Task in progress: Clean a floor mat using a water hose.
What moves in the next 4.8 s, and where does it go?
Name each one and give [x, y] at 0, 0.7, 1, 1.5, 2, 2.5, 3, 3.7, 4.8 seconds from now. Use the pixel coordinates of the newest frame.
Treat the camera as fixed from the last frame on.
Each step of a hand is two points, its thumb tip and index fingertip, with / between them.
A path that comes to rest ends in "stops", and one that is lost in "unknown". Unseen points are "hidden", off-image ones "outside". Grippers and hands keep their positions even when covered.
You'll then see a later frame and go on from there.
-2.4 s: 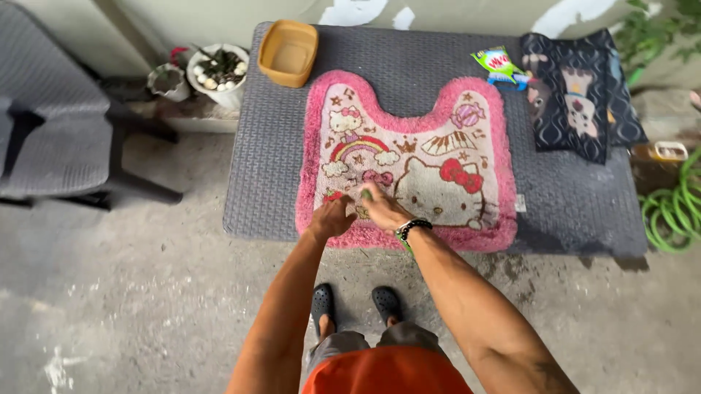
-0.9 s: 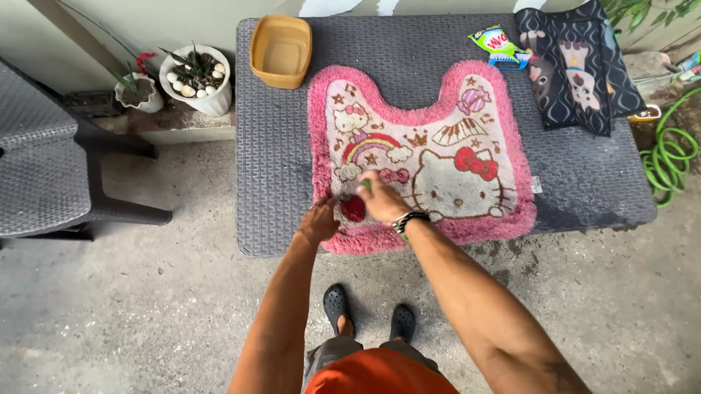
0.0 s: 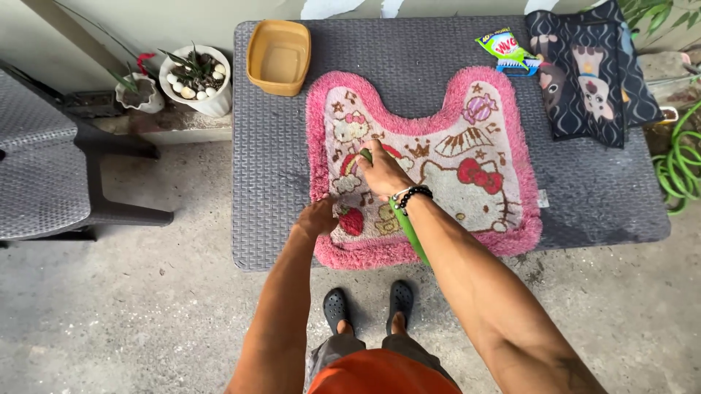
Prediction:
green garden hose: [367, 156] [356, 138] [358, 125] [346, 132] [356, 156] [373, 175] [381, 176] [413, 157] [349, 102]
left hand: [334, 218]/[339, 196] [358, 199]/[351, 184] [361, 206]/[355, 188] [336, 171]/[336, 152] [342, 165]/[345, 149] [350, 176]/[350, 166] [356, 182]/[357, 171] [373, 177]/[370, 167] [335, 125]/[337, 105]
right hand: [359, 157]/[361, 153] [346, 138]/[350, 136] [349, 126]/[353, 122] [338, 133]/[341, 131] [355, 163]/[352, 155] [366, 179]/[367, 179] [372, 178]/[374, 174] [408, 160]/[401, 154] [343, 102]/[342, 102]

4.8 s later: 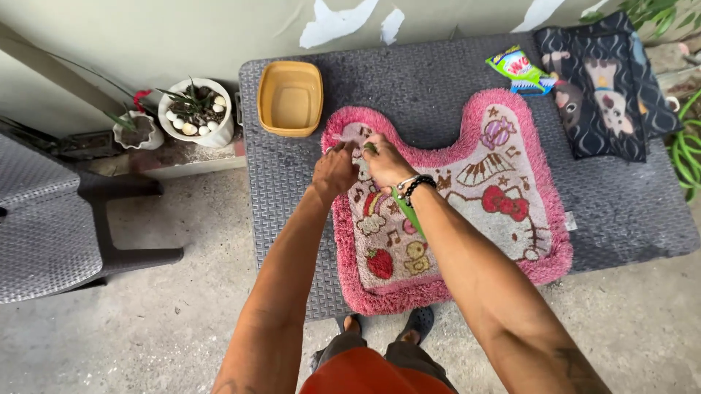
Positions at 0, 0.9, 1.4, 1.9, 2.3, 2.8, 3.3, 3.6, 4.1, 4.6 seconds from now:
green garden hose: [371, 149] [368, 169] [382, 172] [404, 170] [389, 166] [399, 181] [386, 208] [375, 230] [435, 225] [389, 240]
left hand: [353, 167]/[354, 145] [347, 185]/[354, 165] [360, 195]/[357, 169] [370, 193]/[368, 168] [371, 182]/[370, 166] [356, 206]/[357, 193] [352, 249]/[354, 234] [338, 243]/[342, 224] [362, 249]/[362, 225] [349, 258]/[350, 240]
right hand: [366, 150]/[363, 149] [368, 171]/[366, 169] [379, 172]/[377, 171] [402, 171]/[398, 171] [382, 168]/[377, 173] [396, 185]/[389, 185] [382, 214]/[379, 216] [372, 232]/[367, 234] [426, 226]/[424, 222] [385, 246]/[382, 240]

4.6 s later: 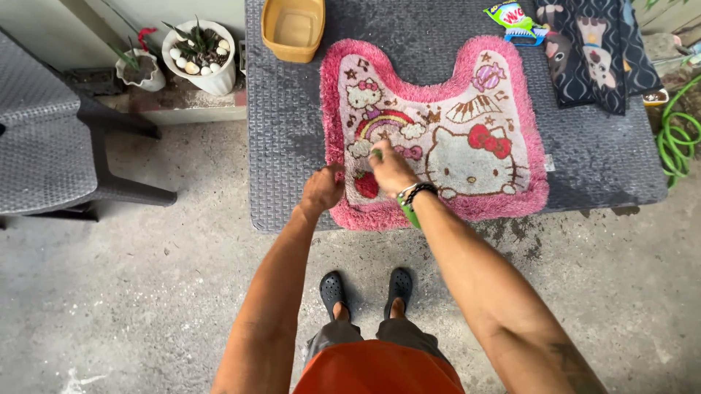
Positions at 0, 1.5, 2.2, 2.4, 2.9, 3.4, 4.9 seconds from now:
green garden hose: [378, 154] [417, 140] [425, 151] [442, 150] [486, 115] [457, 123] [563, 90]
left hand: [339, 182]/[342, 167] [381, 158]/[382, 143] [409, 167]/[402, 141] [429, 163]/[422, 142] [499, 175]/[497, 176] [496, 173]/[485, 176] [481, 110]/[479, 100]
right hand: [374, 158]/[371, 156] [411, 144]/[410, 142] [420, 156]/[421, 152] [440, 152]/[439, 150] [478, 115]/[478, 111] [450, 132]/[452, 117] [557, 94]/[549, 97]

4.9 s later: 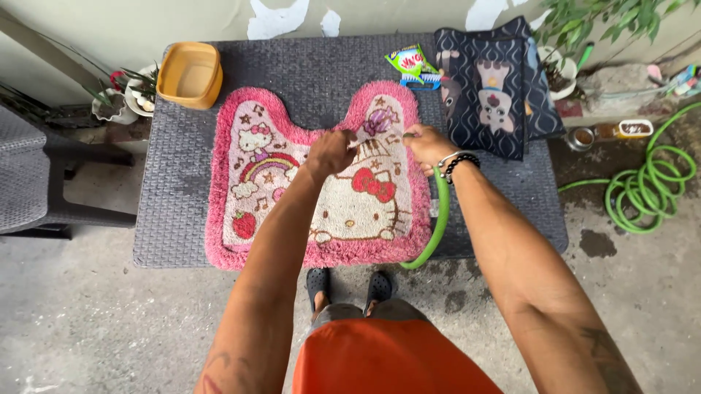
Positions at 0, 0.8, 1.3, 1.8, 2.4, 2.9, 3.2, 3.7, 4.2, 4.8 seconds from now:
green garden hose: [412, 136] [401, 116] [408, 115] [385, 111] [398, 109] [406, 110] [375, 117] [407, 132] [381, 131] [390, 151]
left hand: [351, 151]/[353, 142] [355, 148]/[358, 140] [345, 147]/[349, 136] [364, 134]/[368, 111] [381, 127]/[377, 103] [368, 135]/[371, 113] [362, 147]/[364, 128] [334, 160]/[347, 144] [327, 163]/[342, 145] [345, 157]/[346, 161]
right hand: [404, 140]/[402, 141] [394, 119]/[395, 116] [401, 115]/[403, 115] [376, 111]/[382, 108] [392, 109]/[393, 112] [401, 109]/[401, 113] [369, 116]/[371, 116] [399, 132]/[401, 135] [373, 134]/[376, 133] [386, 154]/[390, 153]

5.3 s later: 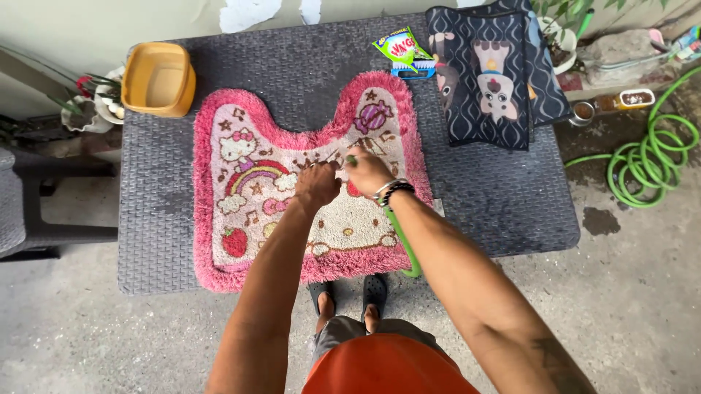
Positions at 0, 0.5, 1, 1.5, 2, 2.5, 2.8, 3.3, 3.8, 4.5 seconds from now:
green garden hose: [352, 161] [372, 157] [273, 173] [332, 177] [282, 174] [247, 197] [237, 206] [245, 213] [327, 217] [233, 243]
left hand: [330, 179]/[334, 176] [312, 182]/[310, 178] [252, 192]/[260, 178] [272, 192]/[280, 181] [255, 201]/[260, 187] [242, 207]/[242, 199] [222, 211]/[220, 206] [238, 220]/[240, 216] [247, 236]/[247, 230] [225, 259]/[226, 242]
right hand: [347, 165]/[348, 165] [365, 158]/[367, 156] [266, 177]/[271, 172] [325, 179]/[330, 178] [276, 178]/[279, 173] [243, 199]/[245, 195] [228, 212]/[232, 205] [238, 219]/[242, 214] [320, 220]/[322, 216] [222, 250]/[231, 241]

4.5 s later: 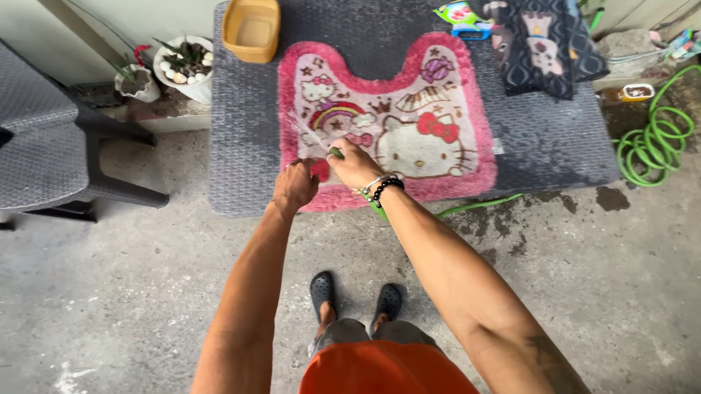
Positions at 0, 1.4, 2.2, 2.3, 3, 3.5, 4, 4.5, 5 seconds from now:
green garden hose: [336, 152] [343, 200] [324, 207] [322, 200] [320, 187] [319, 182] [362, 203] [362, 213] [332, 207]
left hand: [316, 178]/[315, 165] [318, 184]/[314, 197] [297, 206]/[299, 188] [290, 208]/[290, 188] [295, 193]/[299, 180] [286, 184]/[294, 168] [337, 193]/[339, 188] [326, 199]/[335, 185] [287, 196]/[300, 187]
right hand: [329, 157]/[333, 152] [338, 205]/[338, 203] [317, 212]/[321, 206] [318, 204]/[321, 200] [313, 192]/[315, 189] [312, 187]/[315, 185] [356, 208]/[357, 204] [357, 220]/[356, 213] [327, 214]/[328, 209]

